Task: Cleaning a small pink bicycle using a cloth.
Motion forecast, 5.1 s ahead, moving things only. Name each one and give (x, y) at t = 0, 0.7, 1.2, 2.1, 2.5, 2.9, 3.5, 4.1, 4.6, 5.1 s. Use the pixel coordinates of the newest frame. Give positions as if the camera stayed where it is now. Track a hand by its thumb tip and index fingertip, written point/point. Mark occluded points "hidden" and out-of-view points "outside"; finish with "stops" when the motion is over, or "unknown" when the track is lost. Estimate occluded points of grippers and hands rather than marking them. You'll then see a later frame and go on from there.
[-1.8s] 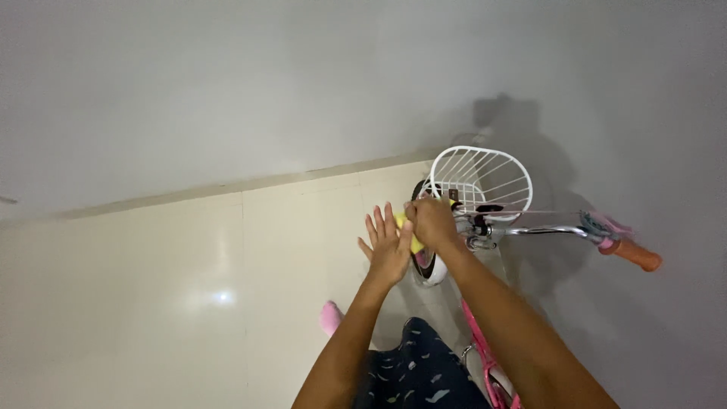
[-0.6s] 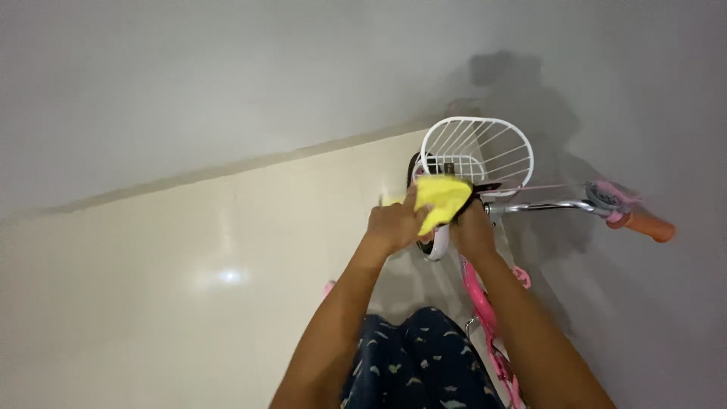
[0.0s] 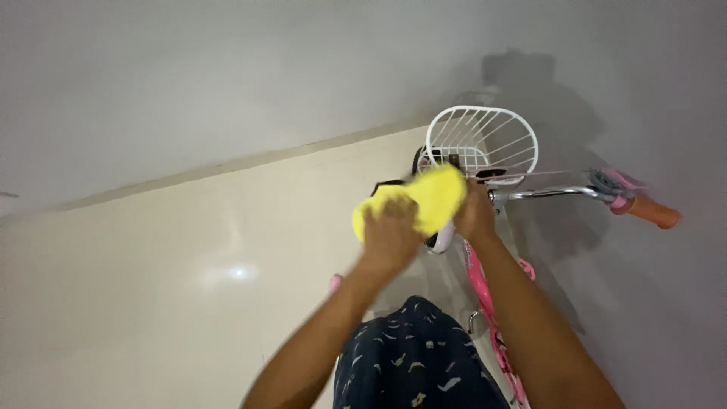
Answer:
yellow cloth with black trim: (413, 202) (390, 206) (395, 227) (414, 207) (380, 193) (528, 157) (444, 206) (455, 212) (462, 208) (516, 235)
left hand: (423, 233)/(414, 202) (402, 205)/(387, 211) (426, 242)/(408, 216) (424, 220)/(412, 199) (373, 156)/(360, 152) (446, 196)/(436, 176) (416, 205)/(402, 195) (414, 204)/(400, 195) (412, 209)/(397, 198) (520, 253)/(509, 217)
right hand: (456, 202)/(457, 193) (455, 206)/(449, 196) (448, 204)/(443, 195) (453, 208)/(451, 191) (463, 202)/(463, 178) (531, 151)/(548, 132) (428, 201)/(427, 203) (424, 206)/(419, 212) (430, 201)/(429, 202) (559, 219)/(522, 215)

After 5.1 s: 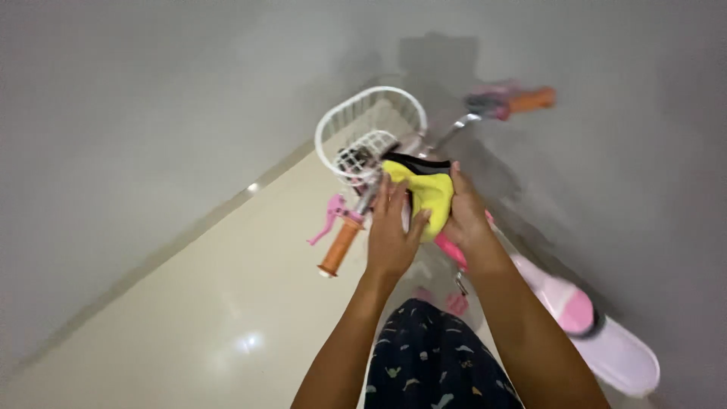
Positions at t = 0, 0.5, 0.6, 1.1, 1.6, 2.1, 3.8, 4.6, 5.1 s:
yellow cloth with black trim: (423, 195) (517, 278) (542, 288) (571, 297) (552, 287) (539, 287) (529, 293) (512, 277) (543, 295)
left hand: (427, 212)/(408, 183) (514, 245)/(516, 234) (546, 257)/(550, 241) (599, 319)/(597, 297) (571, 301)/(574, 283) (553, 304)/(560, 287) (563, 319)/(567, 301) (525, 301)/(528, 280) (556, 325)/(568, 304)
right hand: (454, 164)/(424, 175) (525, 292)/(530, 281) (546, 311)/(545, 310) outside outside (556, 326)/(585, 312) (557, 333)/(587, 322) (558, 328)/(590, 317) (566, 331)/(597, 318)

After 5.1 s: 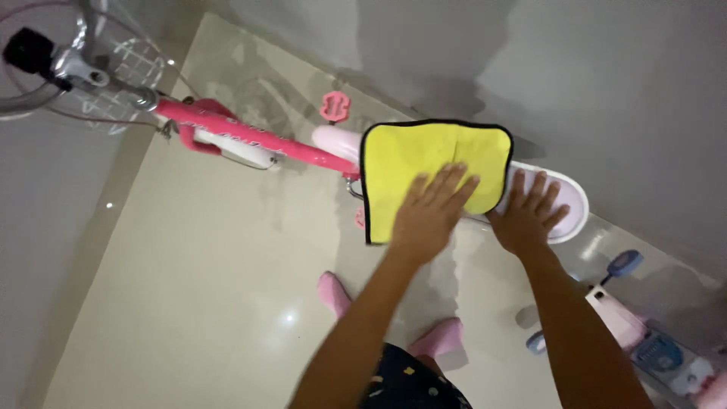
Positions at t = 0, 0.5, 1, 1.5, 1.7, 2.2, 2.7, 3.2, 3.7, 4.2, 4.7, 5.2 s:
yellow cloth with black trim: (429, 173) (405, 163) (408, 172) (385, 158) (396, 162) (376, 150) (507, 210) (472, 170) (516, 195) (504, 188) (459, 174) (560, 242)
left hand: (458, 207)/(463, 171) (451, 175)/(438, 148) (435, 209)/(436, 165) (394, 150)/(380, 134) (417, 144)/(398, 135) (390, 141)/(364, 114) (535, 211)/(533, 185) (519, 194)/(509, 163) (535, 226)/(549, 196) (544, 204)/(550, 167) (502, 156)/(493, 138) (526, 238)/(523, 198)
right hand: (486, 205)/(521, 172) (481, 201)/(518, 172) (485, 204)/(522, 174) (484, 201)/(523, 172) (485, 201)/(520, 170) (490, 197)/(529, 167) (542, 219)/(553, 200) (555, 199)/(532, 201) (555, 206)/(531, 212) (560, 206)/(527, 217) (570, 206)/(544, 208) (564, 233)/(574, 210)

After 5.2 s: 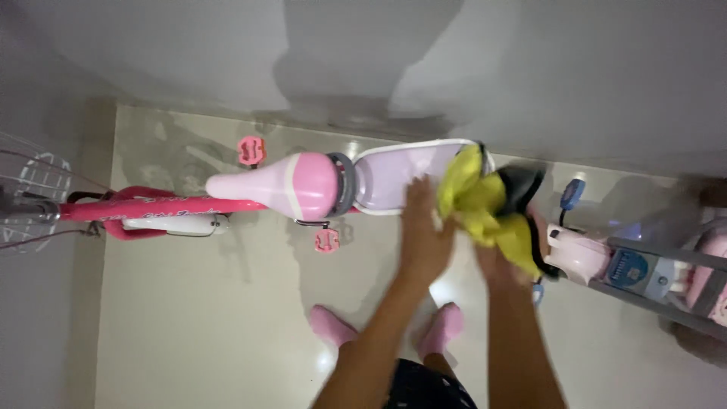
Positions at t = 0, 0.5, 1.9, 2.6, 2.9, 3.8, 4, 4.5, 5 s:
yellow cloth with black trim: (495, 210) (406, 162) (394, 170) (403, 174) (343, 158) (266, 131) (322, 162) (293, 157) (288, 145)
left hand: (447, 213)/(429, 175) (263, 168)/(255, 158) (255, 150)/(252, 147) (262, 149)/(253, 149) (246, 154)/(225, 143) (225, 142)/(221, 140) (220, 143)/(221, 142) (209, 138)/(220, 141) (227, 144)/(237, 137)
right hand: (495, 200)/(503, 176) (368, 145)/(394, 120) (370, 203)/(369, 165) (396, 176)/(394, 171) (345, 158)/(343, 126) (244, 153)/(249, 136) (308, 183)/(305, 156) (281, 177)/(273, 151) (268, 167)/(257, 134)

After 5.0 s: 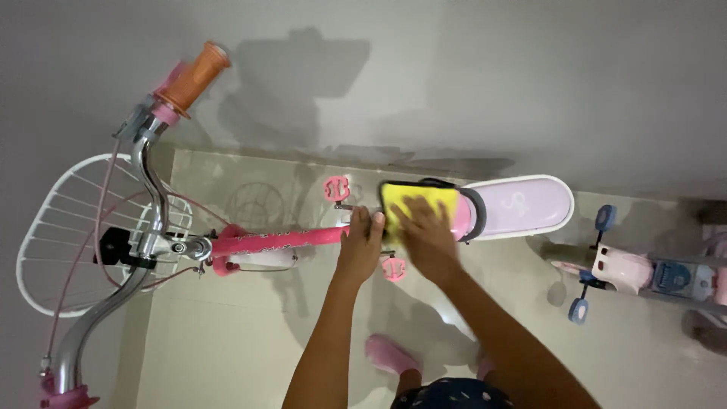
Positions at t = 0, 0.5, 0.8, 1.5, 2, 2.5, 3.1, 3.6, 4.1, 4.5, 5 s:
yellow cloth with black trim: (418, 210) (400, 202) (459, 193) (424, 194) (436, 198) (424, 196) (432, 212) (423, 201) (412, 205) (526, 196) (523, 213)
left hand: (380, 216)/(369, 206) (380, 211)/(363, 208) (379, 208)/(362, 204) (375, 213)/(362, 203) (375, 205)/(362, 198) (369, 206)/(353, 204) (370, 211)/(357, 207) (373, 210)/(364, 202) (375, 211)/(351, 203) (414, 212)/(388, 188) (407, 217)/(386, 193)
right hand: (400, 229)/(393, 204) (382, 222)/(375, 201) (433, 201)/(432, 181) (377, 212)/(383, 187) (381, 214)/(391, 182) (378, 211)/(389, 186) (416, 209)/(427, 190) (401, 224)/(393, 203) (410, 234)/(391, 219) (521, 197)/(539, 171) (510, 234)/(509, 207)

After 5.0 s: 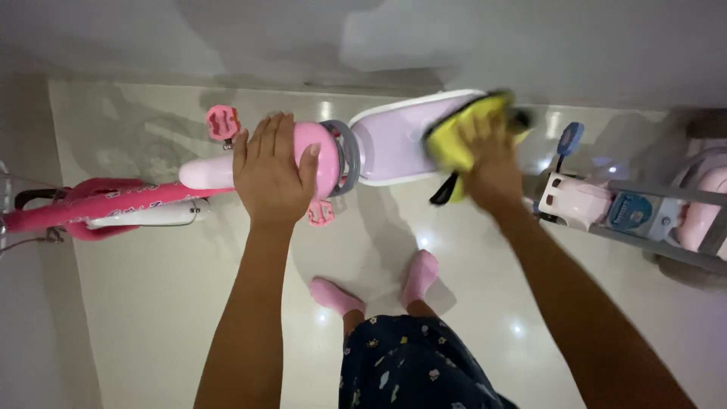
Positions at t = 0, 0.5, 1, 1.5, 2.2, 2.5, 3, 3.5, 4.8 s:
yellow cloth with black trim: (474, 139) (482, 119) (406, 172) (436, 136) (390, 152) (408, 139) (397, 140) (395, 144) (469, 108)
left hand: (318, 143)/(290, 113) (322, 160)/(306, 106) (322, 136)/(302, 82) (330, 147)/(314, 93) (336, 132)/(320, 82) (353, 134)/(338, 86) (349, 130)/(330, 81) (362, 135)/(343, 81) (370, 131)/(348, 71)
right hand: (459, 165)/(458, 132) (440, 147)/(457, 115) (420, 179)/(431, 157) (434, 138)/(440, 127) (379, 164)/(386, 149) (404, 137)/(400, 124) (389, 143)/(404, 133) (389, 139)/(392, 126) (466, 120)/(472, 104)

